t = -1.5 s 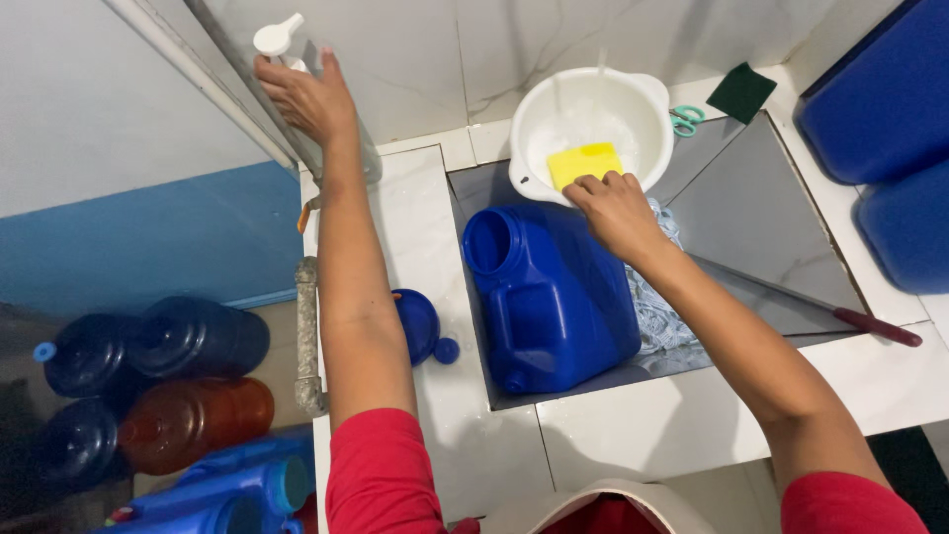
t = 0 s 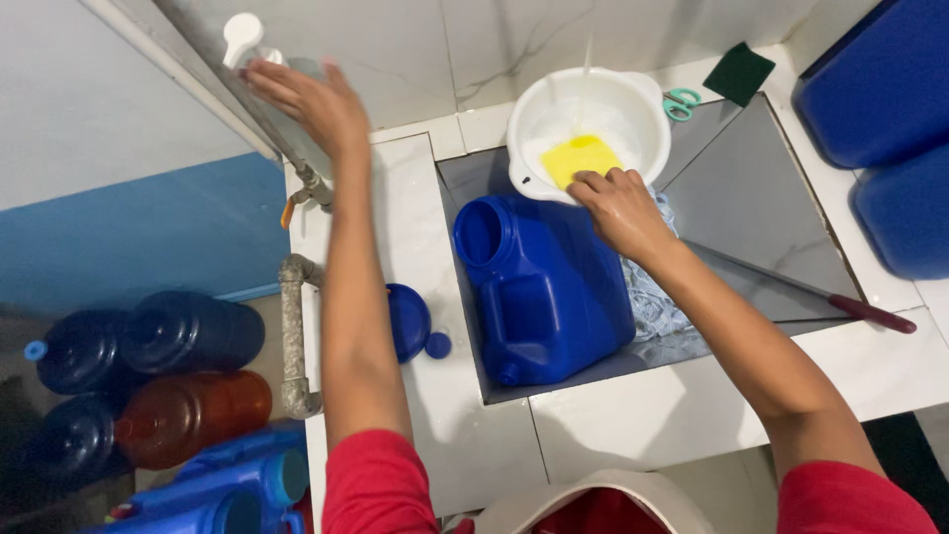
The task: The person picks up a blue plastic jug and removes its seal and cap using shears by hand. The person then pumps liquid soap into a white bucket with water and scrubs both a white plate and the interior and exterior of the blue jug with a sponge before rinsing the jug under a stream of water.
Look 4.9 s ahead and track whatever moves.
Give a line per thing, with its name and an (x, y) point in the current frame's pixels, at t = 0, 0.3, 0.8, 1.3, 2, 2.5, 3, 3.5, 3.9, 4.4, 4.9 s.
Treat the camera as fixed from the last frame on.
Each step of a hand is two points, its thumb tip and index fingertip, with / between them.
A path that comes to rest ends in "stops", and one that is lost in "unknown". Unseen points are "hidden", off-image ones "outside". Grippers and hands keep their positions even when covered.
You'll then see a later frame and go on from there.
white plastic basin: (587, 133) (586, 130) (573, 145) (557, 164) (563, 163) (555, 157) (536, 154) (521, 160) (524, 157) (525, 160) (530, 162)
yellow and green sponge: (580, 159) (577, 158) (542, 165) (521, 124) (560, 150) (538, 103) (526, 93) (533, 111) (535, 99) (534, 107) (585, 85)
clear soap pump bottle: (294, 107) (306, 133) stops
left hand: (327, 54)/(252, 54) (541, 166)/(546, 157) (543, 198)/(529, 176) (542, 205)/(524, 186) (543, 208)/(523, 188) (537, 206)/(514, 187) (521, 205)/(493, 186) (508, 209)/(485, 190) stops
right hand: (596, 206)/(571, 189) (588, 202)/(573, 187) (549, 206)/(541, 143) (545, 125)/(529, 117) (571, 153)/(521, 139) (541, 114)/(516, 107) (527, 104)/(504, 83) (530, 111)/(520, 103) (527, 97)/(519, 97) (502, 78)/(526, 88) (601, 74)/(560, 53)

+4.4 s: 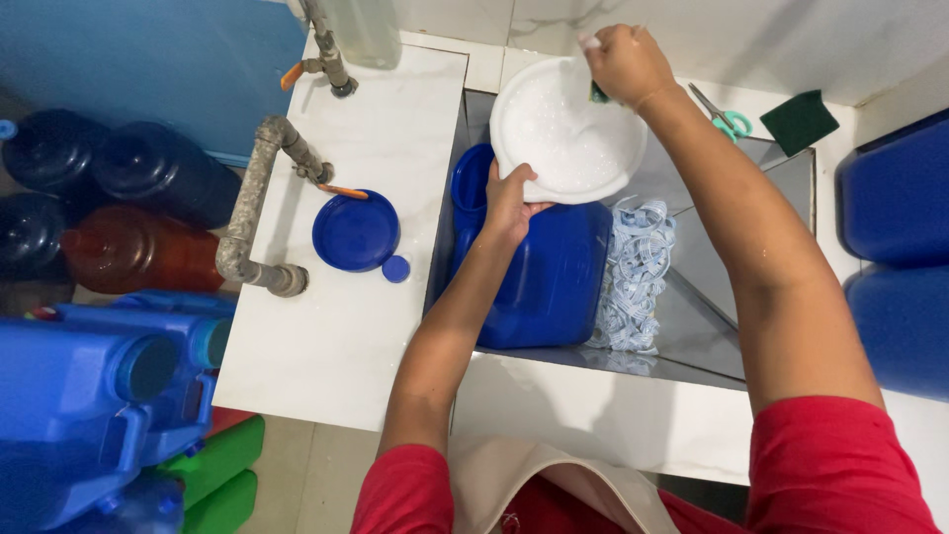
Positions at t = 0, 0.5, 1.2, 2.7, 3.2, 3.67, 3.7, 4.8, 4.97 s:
white plastic basin: (568, 131) (570, 135) (627, 109) (609, 118) (592, 115) (556, 128) (555, 130) (561, 123) (545, 117)
yellow and green sponge: (599, 83) (656, 82) (635, 194) (610, 195) (629, 191) (584, 73) (585, 73) (606, 74) (573, 108)
left hand: (533, 173)/(517, 147) (535, 173)/(523, 146) (583, 136)/(580, 120) (606, 57)/(601, 60) (546, 138)/(547, 137) (520, 161)/(517, 148) (520, 162)/(516, 148) (516, 160)/(512, 144) (498, 154)/(495, 138)
right hand: (582, 40)/(599, 61) (677, 77)/(648, 40) (656, 159)/(647, 149) (627, 166)/(634, 145) (647, 150)/(637, 147) (590, 81)/(576, 54) (585, 81)/(570, 54) (608, 54)/(599, 62) (585, 83)/(565, 92)

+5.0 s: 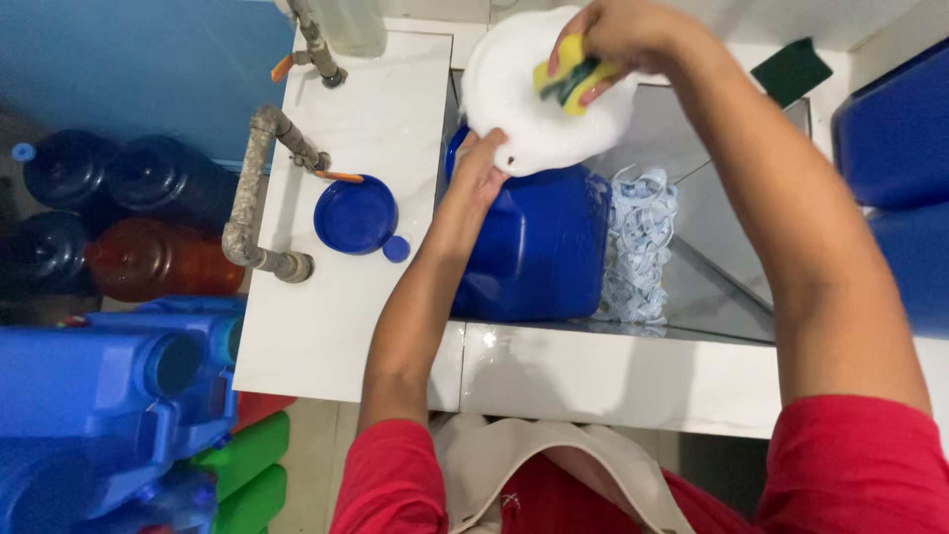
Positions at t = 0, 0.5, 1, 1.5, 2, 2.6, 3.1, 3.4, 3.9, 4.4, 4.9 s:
white plastic basin: (546, 92) (431, 85) (423, 80) (416, 85) stops
yellow and green sponge: (572, 76) (607, 51) (447, 66) (521, 191) (546, 226) (517, 224) (575, 154) (599, 169) (629, 186) (561, 127) (621, 168)
blue plastic jug without cap: (534, 237) (534, 237) (534, 237) (538, 227) (529, 219) (529, 223) (544, 241) (561, 241) (553, 227) (556, 225) (541, 250)
left hand: (502, 131)/(498, 116) (393, 121)/(400, 115) (388, 124)/(339, 99) (495, 199)/(477, 199) (486, 183)/(468, 188) (489, 184)/(471, 199) (502, 201)/(494, 218) (569, 210)/(556, 219) (550, 188)/(517, 160) (549, 190)/(536, 172) (512, 183)/(502, 173)
right hand: (582, 49)/(563, 59) (600, 55)/(600, 39) (436, 80)/(408, 62) (515, 209)/(511, 190) (544, 251)/(546, 230) (531, 247)/(530, 226) (553, 182)/(574, 152) (616, 173)/(607, 183) (618, 189)/(628, 176) (562, 139)/(568, 134) (618, 162)/(617, 160)

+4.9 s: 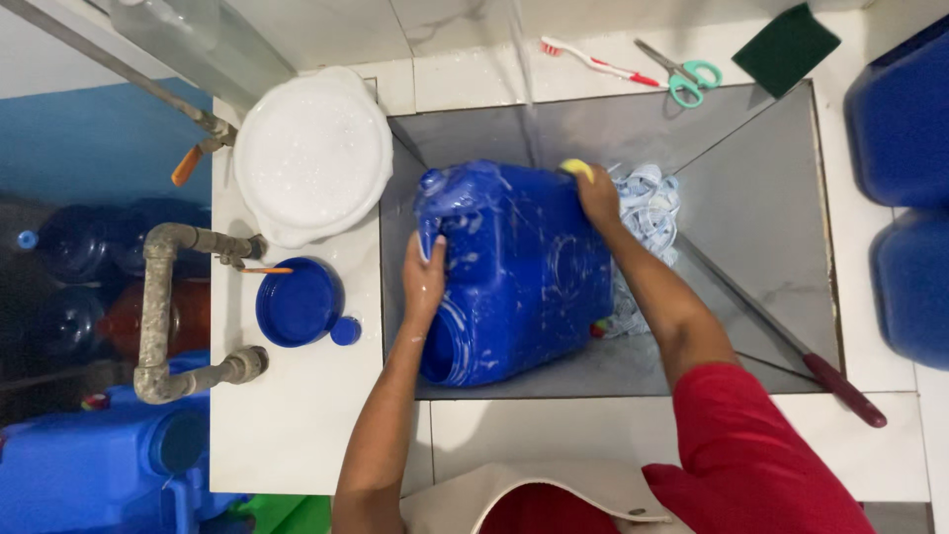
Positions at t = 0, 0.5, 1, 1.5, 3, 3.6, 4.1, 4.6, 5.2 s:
yellow and green sponge: (578, 171) (594, 203) (604, 180) (620, 144) (549, 141) (500, 136) (520, 138) (290, 201) (290, 201)
blue plastic jug without cap: (512, 273) (500, 272) (523, 264) (569, 260) (570, 264) (527, 249) stops
left hand: (439, 236)/(430, 223) (425, 237)/(421, 234) (463, 213)/(439, 196) (549, 236)/(510, 220) (572, 266)/(544, 244) (497, 241)/(474, 233) (480, 232)/(464, 223) (496, 229)/(476, 221) (488, 230)/(468, 222)
right hand: (572, 166)/(574, 161) (586, 200)/(584, 203) (475, 257)/(478, 245) (627, 160)/(612, 140) (542, 90)/(533, 117) (515, 114)/(481, 96) (517, 102)/(512, 112) (402, 95)/(407, 90) (515, 98)/(505, 98)

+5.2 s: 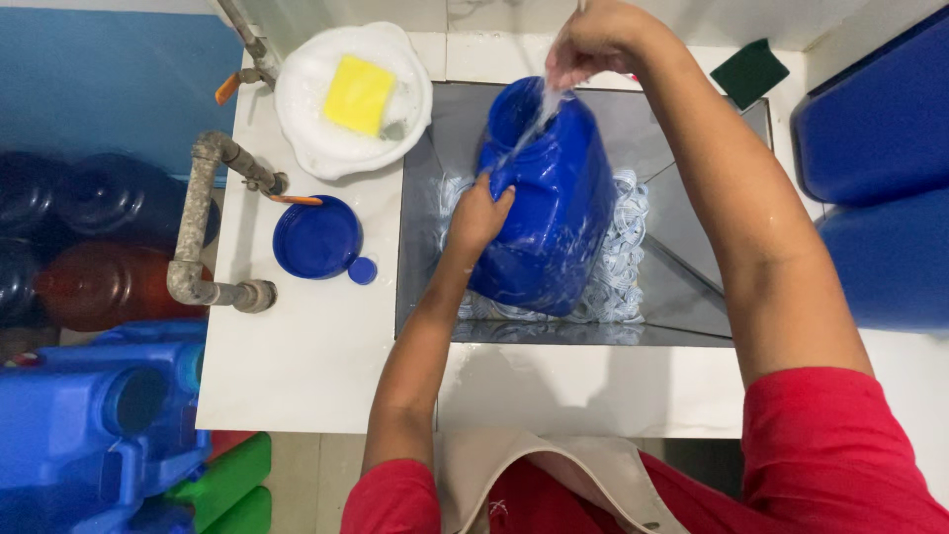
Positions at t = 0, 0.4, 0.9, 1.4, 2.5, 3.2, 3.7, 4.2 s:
blue plastic jug without cap: (544, 200) (563, 185) (586, 195) (600, 203) (547, 209) (570, 236) (494, 106) (473, 138)
left hand: (510, 187)/(490, 181) (554, 154)/(538, 124) (585, 158)/(583, 123) (607, 182)/(615, 147) (506, 193)/(483, 182) (502, 218)/(511, 216) (415, 252)/(442, 247) (327, 306)/(359, 287)
right hand: (561, 65)/(552, 65) (556, 55)/(547, 68) (567, 60)/(552, 69) (560, 58)/(553, 60) (557, 65)/(546, 75) (545, 195)/(544, 145) outside unknown

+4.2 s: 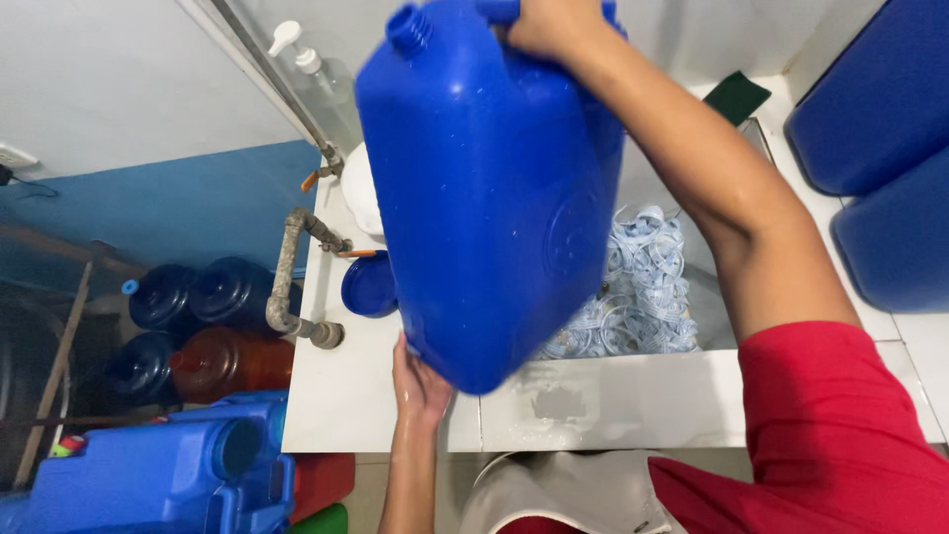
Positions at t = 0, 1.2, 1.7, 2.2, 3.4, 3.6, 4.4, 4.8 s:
blue plastic jug without cap: (489, 190) (567, 180) (666, 151) (620, 236) (514, 251) (444, 260) (457, 274) (468, 250)
dark green scouring pad: (737, 98) (737, 98) (737, 98) (737, 98) (692, 191) (609, 177) (608, 237) (607, 262)
left hand: (388, 333)/(413, 322) (391, 255)/(368, 196) (720, 24)/outside (588, 223)/(566, 194) (432, 284)/(424, 263) (376, 319)/(371, 305) (375, 334)/(374, 333) (403, 313)/(404, 305)

